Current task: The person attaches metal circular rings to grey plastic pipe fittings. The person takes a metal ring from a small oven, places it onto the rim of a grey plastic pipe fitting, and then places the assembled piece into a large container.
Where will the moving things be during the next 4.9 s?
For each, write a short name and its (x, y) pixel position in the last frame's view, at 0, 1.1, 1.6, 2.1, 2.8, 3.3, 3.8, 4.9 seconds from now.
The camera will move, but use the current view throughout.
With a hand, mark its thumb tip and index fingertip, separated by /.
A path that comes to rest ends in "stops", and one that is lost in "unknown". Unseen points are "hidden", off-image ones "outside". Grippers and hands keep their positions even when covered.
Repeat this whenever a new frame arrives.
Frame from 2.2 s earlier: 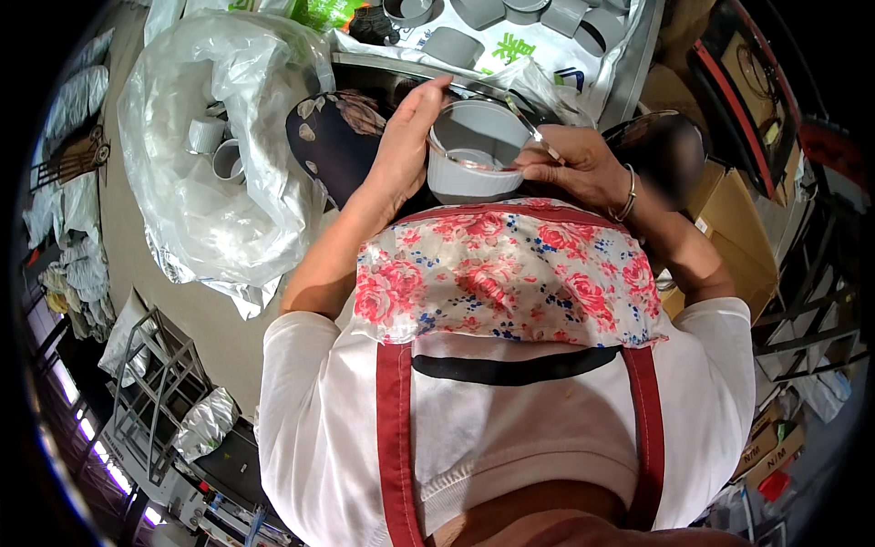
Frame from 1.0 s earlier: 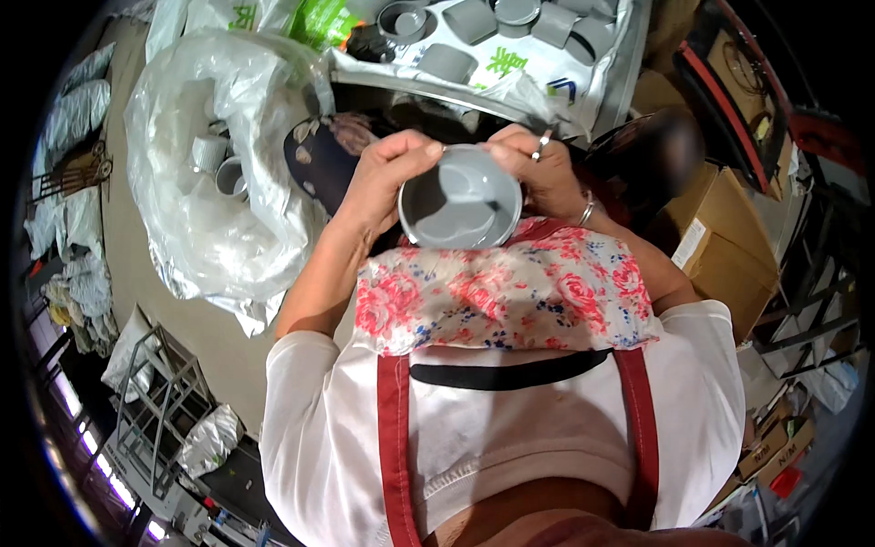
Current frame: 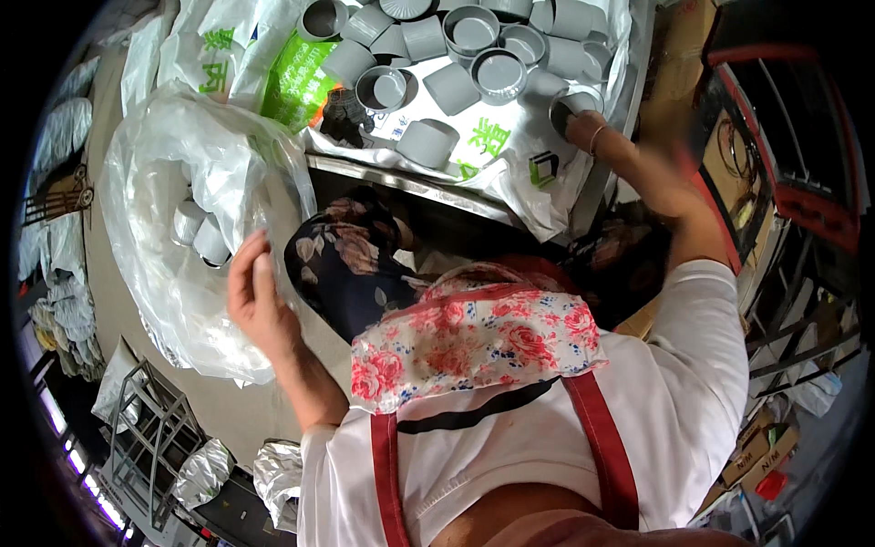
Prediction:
grey plastic pipe fitting: (574, 111) (457, 252) (458, 241) (454, 268) (183, 224) (187, 185) stops
grey plastic pipe fitting: (566, 57) (566, 57) (566, 57) (566, 57) (566, 57) (546, 98) (481, 145) (468, 235)
shiny metal ring: hidden (455, 237) (455, 240) (477, 297) hidden hidden hidden hidden
shiny metal ring: hidden hidden hidden hidden hidden hidden (490, 97) (470, 246)
left hand: (261, 256)/(260, 238) (426, 240)/(427, 238) (423, 235)/(444, 230) (458, 255)/(461, 256) (199, 220)/(200, 198) (399, 70)/(405, 66) (475, 123)/(477, 72) (432, 225)/(452, 220)
right hand: (572, 135)/(575, 135) (482, 233)/(486, 238) (492, 242)/(484, 240) (494, 246)/(496, 257) (719, 63)/(730, 67) (563, 78)/(549, 72) (518, 123)/(514, 122) (517, 227)/(505, 213)

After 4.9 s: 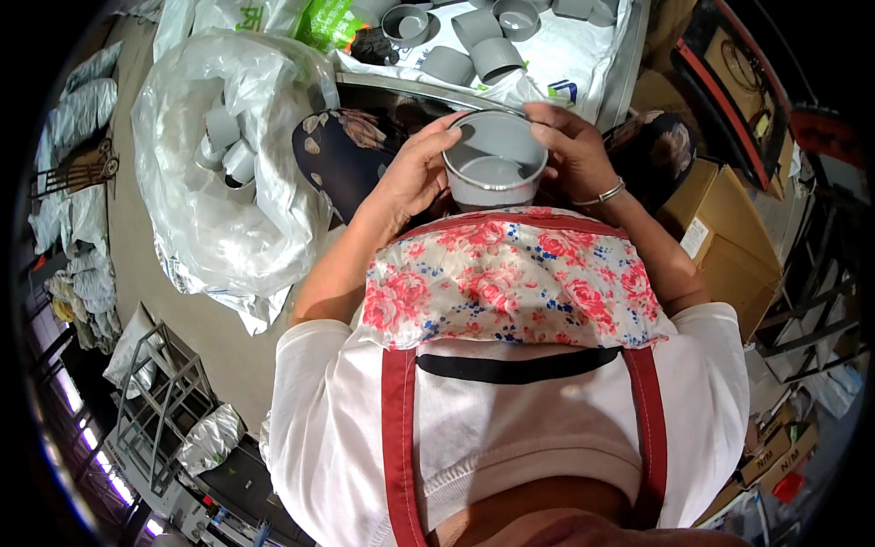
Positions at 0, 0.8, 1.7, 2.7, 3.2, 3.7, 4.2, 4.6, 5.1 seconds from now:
grey plastic pipe fitting: (494, 161) (216, 158) (220, 149) stops
grey plastic pipe fitting: (498, 60) (503, 65) (519, 137) (503, 196) (493, 198) (500, 191) (513, 172) (518, 171) (508, 171)
shiny metal ring: (494, 149) (204, 134) hidden hidden hidden hidden hidden hidden hidden
shiny metal ring: hidden hidden hidden hidden (488, 157) (499, 159) (514, 158) (518, 167) (512, 155)
bunch of metal rings: hidden hidden (764, 89) (520, 134) (506, 140) (512, 123) (576, 118) (646, 117) (572, 159)
left hand: (457, 125)/(477, 128) (183, 195)/(175, 189) (506, 115)/(506, 123) (499, 154)/(490, 126) (488, 179)/(492, 165) (472, 159)/(479, 159) (480, 154)/(498, 134) (478, 164)/(505, 133) (488, 150)/(503, 124)
right hand: (538, 128)/(527, 122) (514, 65)/(517, 56) (716, 49)/(729, 43) (548, 161)/(542, 163) (527, 168)/(523, 169) (533, 164)/(544, 165) (564, 172)/(578, 170) (666, 115)/(646, 132) (557, 202)/(561, 192)

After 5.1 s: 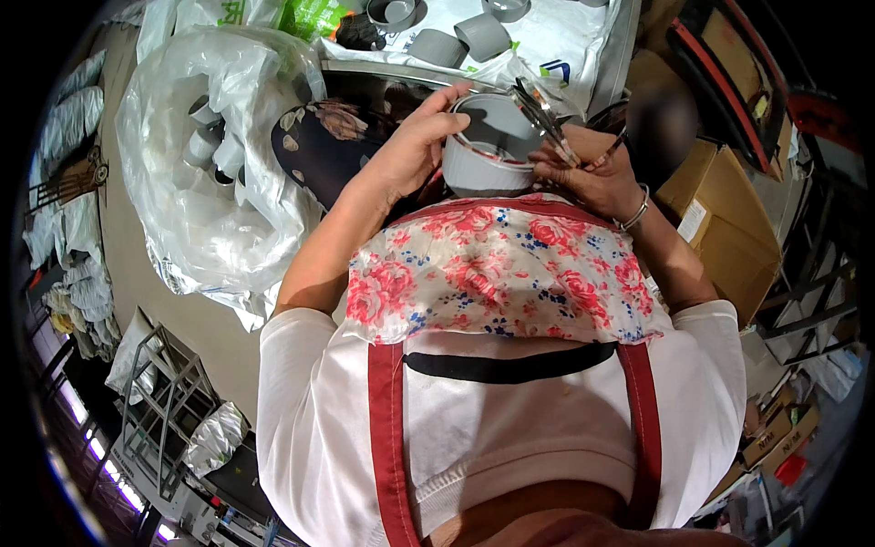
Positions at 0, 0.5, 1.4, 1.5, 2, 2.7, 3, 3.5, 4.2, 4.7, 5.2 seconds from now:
grey plastic pipe fitting: (491, 144) (488, 147) (478, 146) (478, 146) (469, 174) (277, 155) (192, 159) stops
shiny metal ring: (495, 129) (493, 131) (480, 127) (479, 127) (469, 174) (275, 156) (190, 161) stops
bunch of metal rings: (554, 123) (546, 129) (531, 100) (532, 101) (505, 110) (591, 185) (654, 234) (534, 115) (532, 97) (488, 37) (489, 17)
bunch of metal rings: hidden hidden hidden hidden hidden (669, 253) (669, 253) (605, 228) (675, 226) (800, 70) (795, 56)
left hand: (464, 120)/(480, 94) (463, 158)/(468, 147) (444, 119)/(460, 110) (445, 119)/(467, 113) (456, 119)/(442, 137) (297, 171)/(249, 97) (550, 184)/(534, 178) (459, 70)/(442, 85) (471, 63)/(456, 78) (457, 37)/(448, 46) (466, 39)/(458, 46)
right hand: (541, 171)/(545, 160) (541, 174)/(542, 165) (524, 147)/(526, 139) (525, 145)/(526, 136) (513, 124)/(504, 140) (514, 183)/(498, 195) (619, 216)/(620, 193) (637, 217)/(641, 217) (698, 246)/(693, 242) (814, 98)/(805, 96) unknown

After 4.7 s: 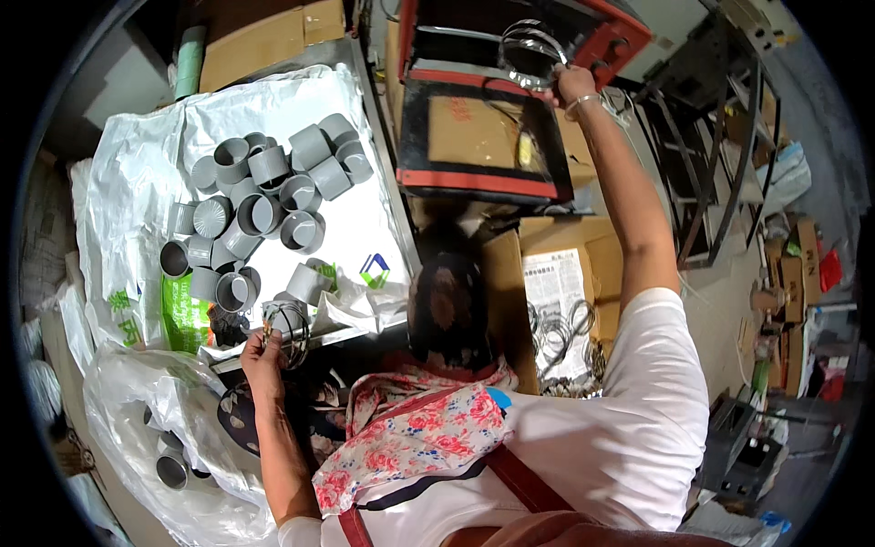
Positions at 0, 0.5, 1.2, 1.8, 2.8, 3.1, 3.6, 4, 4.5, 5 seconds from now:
grey plastic pipe fitting: (302, 232) (302, 232) (302, 232) (318, 218) (360, 436) (366, 426) (362, 420) (361, 421) (368, 446) (178, 482)
bunch of metal rings: (284, 332) (282, 324) (301, 341) (323, 215) (334, 397) (348, 366) (334, 397) (345, 389) (321, 423) (274, 268)
bunch of metal rings: (532, 56) (528, 39) hidden hidden hidden hidden hidden hidden hidden hidden
shiny metal ring: hidden hidden hidden (271, 340) (336, 427) (345, 419) (341, 422) (350, 440) (350, 466) (170, 485)
left hand: (274, 331)/(274, 342) (281, 328)/(280, 338) (295, 338)/(298, 324) (276, 332)/(271, 327) (345, 439)/(341, 429) (342, 439)/(338, 426) (321, 432)/(325, 421) (311, 431)/(322, 421) (319, 439)/(314, 454) (188, 540)/(181, 535)
right hand: (559, 65)/(552, 76) (545, 29)/(545, 36) (301, 334)/(319, 342) (327, 235)/(325, 229) (361, 423)/(358, 418) (368, 410)/(370, 398) (367, 425)/(374, 417) (352, 404)/(346, 398) (329, 432)/(339, 429) (292, 300)/(299, 297)

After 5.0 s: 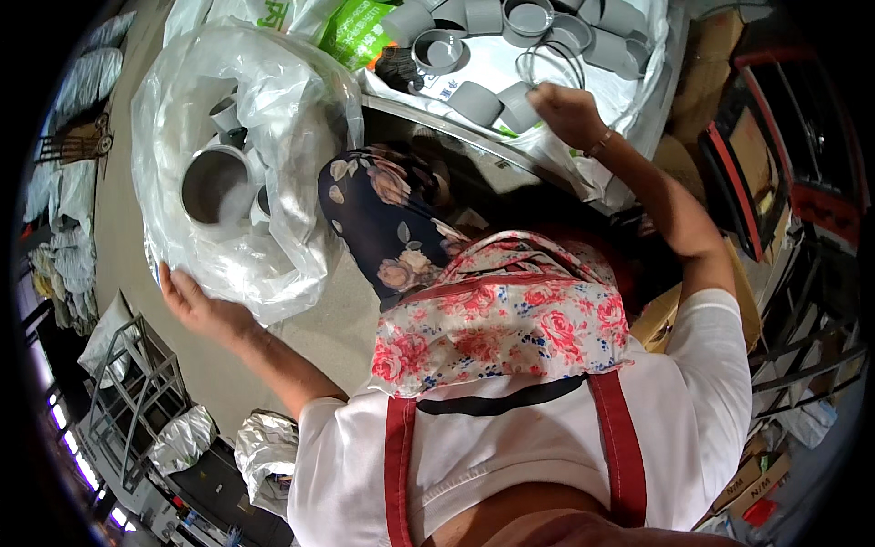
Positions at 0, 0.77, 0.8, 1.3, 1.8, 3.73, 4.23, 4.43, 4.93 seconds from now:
grey plastic pipe fitting: (219, 187) (262, 196) stops
grey plastic pipe fitting: (518, 105) (508, 76) (506, 75) (492, 73) (490, 285) (193, 222) (238, 223) stops
grey plastic pipe fitting: (476, 104) (476, 104) (476, 104) (476, 104) (476, 104) (476, 104) (505, 122) (532, 117) (538, 105)
bunch of metal rings: (550, 68) (517, 82) (512, 80) (533, 52) (523, 217) (508, 77) (536, 102) (539, 87) (575, 90)
shiny metal ring: hidden hidden hidden hidden (484, 261) (186, 212) hidden hidden hidden
left hand: (186, 271)/(178, 258) (370, 227)/(380, 240) (371, 225)/(380, 237) (428, 173)/(418, 148) (495, 280)/(490, 256) (163, 330)/(162, 295) (308, 219)/(306, 194) (392, 212)/(387, 188) (453, 212)/(452, 197)
right hand: (542, 107)/(544, 110) (520, 109)/(512, 105) (517, 106)/(508, 102) (515, 92)/(519, 92) (519, 263)/(511, 262) (482, 115)/(472, 101) (511, 133)/(505, 103) (539, 95)/(540, 91) (564, 81)/(572, 83)

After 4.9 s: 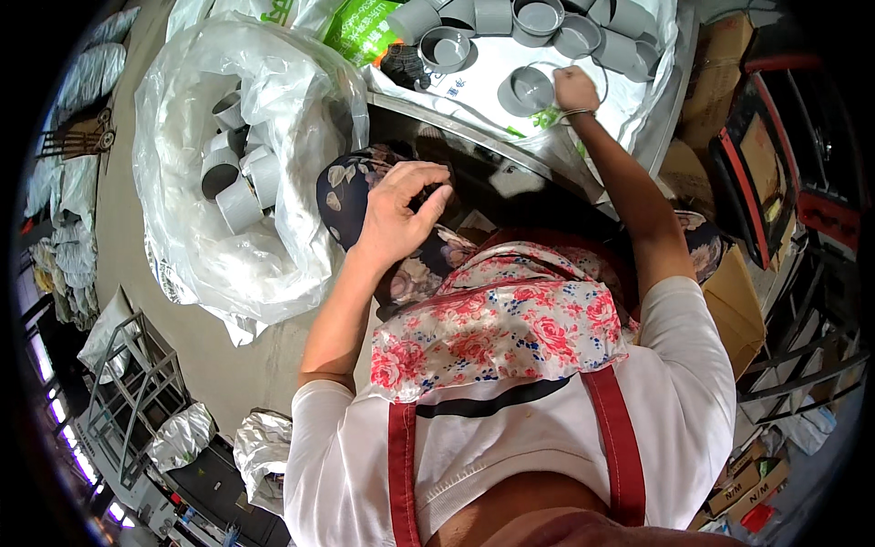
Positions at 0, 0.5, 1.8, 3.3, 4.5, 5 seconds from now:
grey plastic pipe fitting: (528, 90) (528, 90) (477, 275) (465, 283) (217, 197) (217, 197)
grey plastic pipe fitting: (444, 49) (444, 49) (444, 49) (444, 49) (457, 107) (468, 274)
bunch of metal rings: (567, 82) hidden (485, 218) (455, 218) hidden hidden
shiny metal ring: hidden hidden (477, 245) (464, 286) (211, 188) (211, 188)
shiny metal ring: hidden hidden hidden hidden (489, 76) (464, 234)
left hand: (443, 190)/(443, 176) (462, 191)/(457, 178) (475, 244)/(472, 221) (441, 235)/(456, 237) (392, 200)/(384, 180) (463, 265)/(465, 242)
right hand: (556, 73)/(565, 76) (571, 69)/(574, 71) (499, 233)/(504, 239) (482, 230)/(490, 242) (482, 109)/(486, 106) (498, 238)/(490, 230)

